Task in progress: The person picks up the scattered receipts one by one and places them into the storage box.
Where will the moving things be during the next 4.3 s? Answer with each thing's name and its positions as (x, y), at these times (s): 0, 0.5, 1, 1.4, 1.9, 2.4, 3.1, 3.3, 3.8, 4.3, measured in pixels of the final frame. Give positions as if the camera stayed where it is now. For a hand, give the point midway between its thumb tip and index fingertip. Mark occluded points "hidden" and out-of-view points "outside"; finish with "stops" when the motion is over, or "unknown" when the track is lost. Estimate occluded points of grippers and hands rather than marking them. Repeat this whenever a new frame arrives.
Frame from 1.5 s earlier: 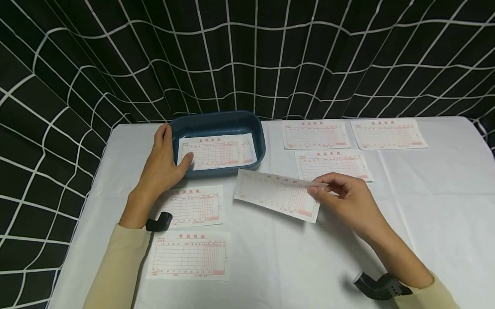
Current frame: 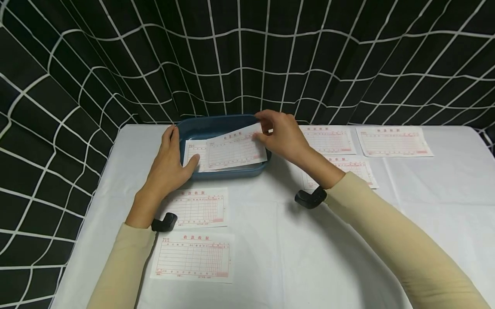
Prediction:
white receipt with red print: (233, 149) (226, 157) stops
right hand: (266, 129) (276, 130) (265, 151) (252, 171) (230, 195) (225, 201) (226, 198) (227, 201) (227, 203) (232, 205)

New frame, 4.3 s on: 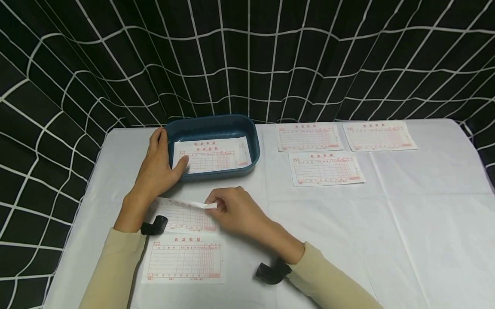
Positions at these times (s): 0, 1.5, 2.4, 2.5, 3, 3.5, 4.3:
white receipt with red print: (186, 215) (220, 178) (220, 149) (220, 150) (214, 157) stops
right hand: (222, 204) (261, 165) (253, 137) (250, 136) (258, 126) (258, 141) (247, 179)

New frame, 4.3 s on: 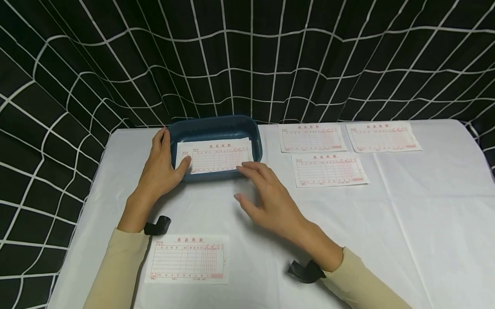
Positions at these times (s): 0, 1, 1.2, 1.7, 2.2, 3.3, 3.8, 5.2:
white receipt with red print: (187, 259) (187, 259) (187, 259) (187, 259) (187, 259) (186, 261) (184, 268) (223, 205)
right hand: (249, 180) (230, 232) (229, 234) (225, 238) (224, 239) (226, 242) (221, 246) (258, 189)

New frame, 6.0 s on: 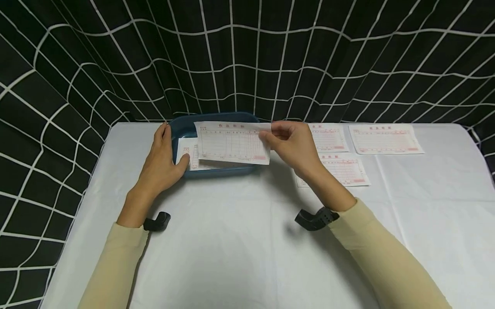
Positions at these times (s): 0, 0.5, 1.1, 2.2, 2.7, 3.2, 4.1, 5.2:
white receipt with red print: (234, 142) (212, 148) (211, 151) (218, 155) stops
right hand: (271, 136) (242, 135) (235, 139) (270, 148) (311, 156) (336, 157) (354, 160) (350, 163)

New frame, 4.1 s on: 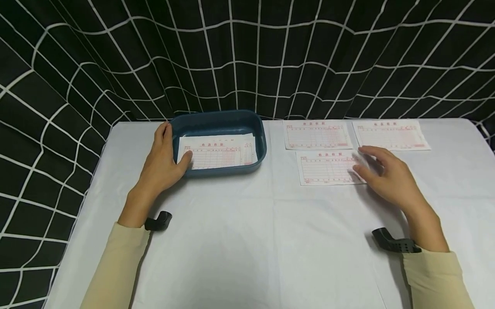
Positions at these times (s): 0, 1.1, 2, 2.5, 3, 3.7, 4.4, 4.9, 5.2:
right hand: (358, 158) (354, 161) (351, 162) (351, 161) (353, 162) (356, 167) (358, 168) (361, 162) (360, 164)

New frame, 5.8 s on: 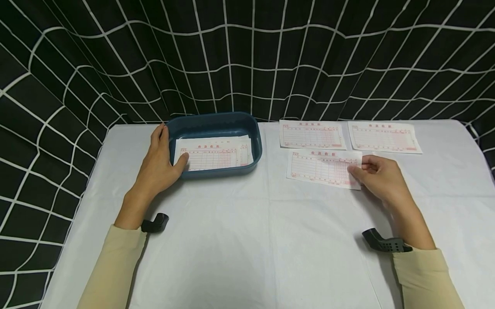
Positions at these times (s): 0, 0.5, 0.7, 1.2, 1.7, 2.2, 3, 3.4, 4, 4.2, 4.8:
white receipt with red print: (325, 169) (325, 165) (324, 164) (309, 151) (285, 139) (244, 140) (221, 151) (216, 156) stops
right hand: (352, 166) (355, 162) (356, 162) (345, 153) (321, 137) (281, 134) (260, 129) (283, 124) (321, 127) (324, 126) (329, 129)

